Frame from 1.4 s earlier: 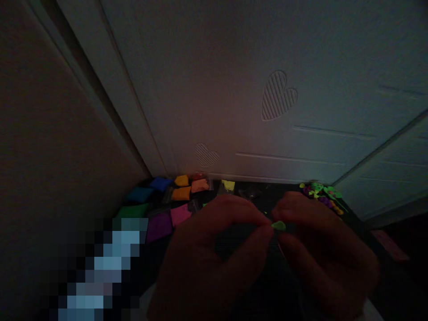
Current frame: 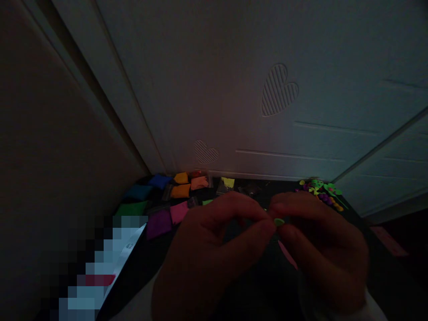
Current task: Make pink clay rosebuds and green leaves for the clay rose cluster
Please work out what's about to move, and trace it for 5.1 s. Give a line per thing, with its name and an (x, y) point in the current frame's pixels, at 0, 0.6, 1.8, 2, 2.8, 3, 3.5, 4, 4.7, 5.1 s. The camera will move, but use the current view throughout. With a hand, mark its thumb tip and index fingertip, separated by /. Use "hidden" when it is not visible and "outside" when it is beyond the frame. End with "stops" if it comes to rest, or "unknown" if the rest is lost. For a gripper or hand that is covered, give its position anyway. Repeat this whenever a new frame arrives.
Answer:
small green clay leaf: (279, 221) (279, 216) (280, 216) (280, 216) (282, 216) (282, 215) (277, 213) stops
left hand: (268, 226)/(272, 227) (269, 226)/(273, 216) (266, 227)/(277, 218) (265, 226)/(277, 219) (264, 226)/(276, 215) (264, 221)/(276, 213) (261, 219)/(273, 212) (261, 220)/(270, 215) (264, 221)/(272, 214) (262, 227)/(272, 215)
right hand: (279, 231)/(276, 213) (279, 225)/(279, 214) (281, 228)/(282, 214) (282, 229)/(283, 211) (281, 225)/(281, 213) (281, 226)/(282, 215) (278, 227)/(279, 216) (280, 227)/(282, 209) (279, 223)/(278, 209) (280, 221)/(279, 209)

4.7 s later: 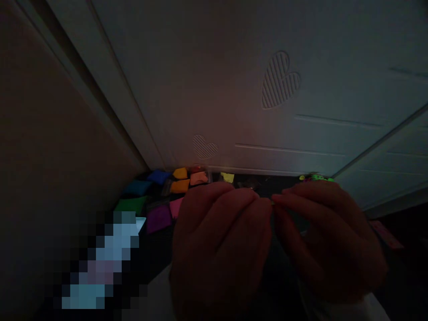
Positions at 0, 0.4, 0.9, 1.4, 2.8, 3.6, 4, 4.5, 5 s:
small green clay leaf: (275, 206) (275, 206) (277, 208) (275, 210) (267, 198) (248, 200) (256, 202) stops
pink clay rose cluster: hidden hidden hidden hidden (258, 230) (300, 205) (288, 207) (281, 206) (281, 202)
left hand: (264, 215)/(272, 208) (262, 221)/(272, 209) (266, 216)/(274, 205) (263, 218)/(270, 213) (260, 205)/(264, 200) (242, 203)/(250, 198) (257, 201)/(259, 198) (260, 201)/(263, 198) (254, 203)/(256, 192)
right hand: (279, 217)/(278, 203) (281, 215)/(280, 203) (284, 215)/(284, 207) (279, 221)/(278, 203) (261, 234)/(261, 225) (321, 214)/(306, 180) (297, 222)/(301, 188) (287, 222)/(289, 188) (283, 215)/(289, 185)

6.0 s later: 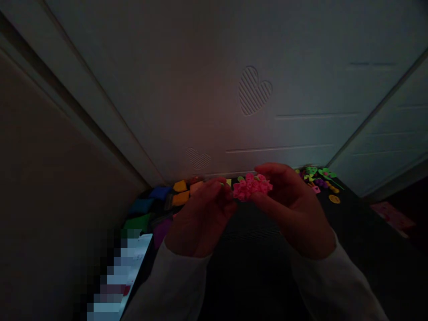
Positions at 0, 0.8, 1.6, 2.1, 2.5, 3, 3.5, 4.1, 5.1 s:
small green clay leaf: (221, 185) (221, 184) (223, 185) (222, 182) (224, 183) (230, 185) (233, 188) stops
pink clay rose cluster: (251, 187) (256, 183) (257, 184) (251, 191) (241, 202) (237, 206) (240, 204) stops
left hand: (218, 185)/(223, 181) (222, 189)/(219, 185) (227, 190)/(220, 184) (216, 183)/(215, 182) (225, 187)/(222, 176) (230, 190)/(226, 182) (233, 193)/(231, 186) (228, 194)/(231, 186) (231, 191)/(231, 187)
right hand: (254, 197)/(259, 171) (256, 193)/(262, 165) (256, 195)/(258, 167) (251, 202)/(250, 172) (242, 211)/(241, 178) (241, 218)/(234, 182) (243, 215)/(238, 181) (246, 213)/(240, 179) (245, 212)/(241, 179)

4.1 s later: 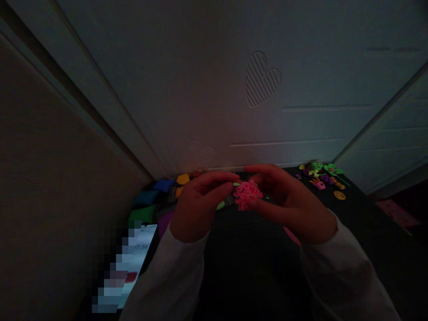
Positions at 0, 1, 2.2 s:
left hand: (234, 185)/(237, 178) (237, 183)/(237, 178) (244, 191)/(238, 171)

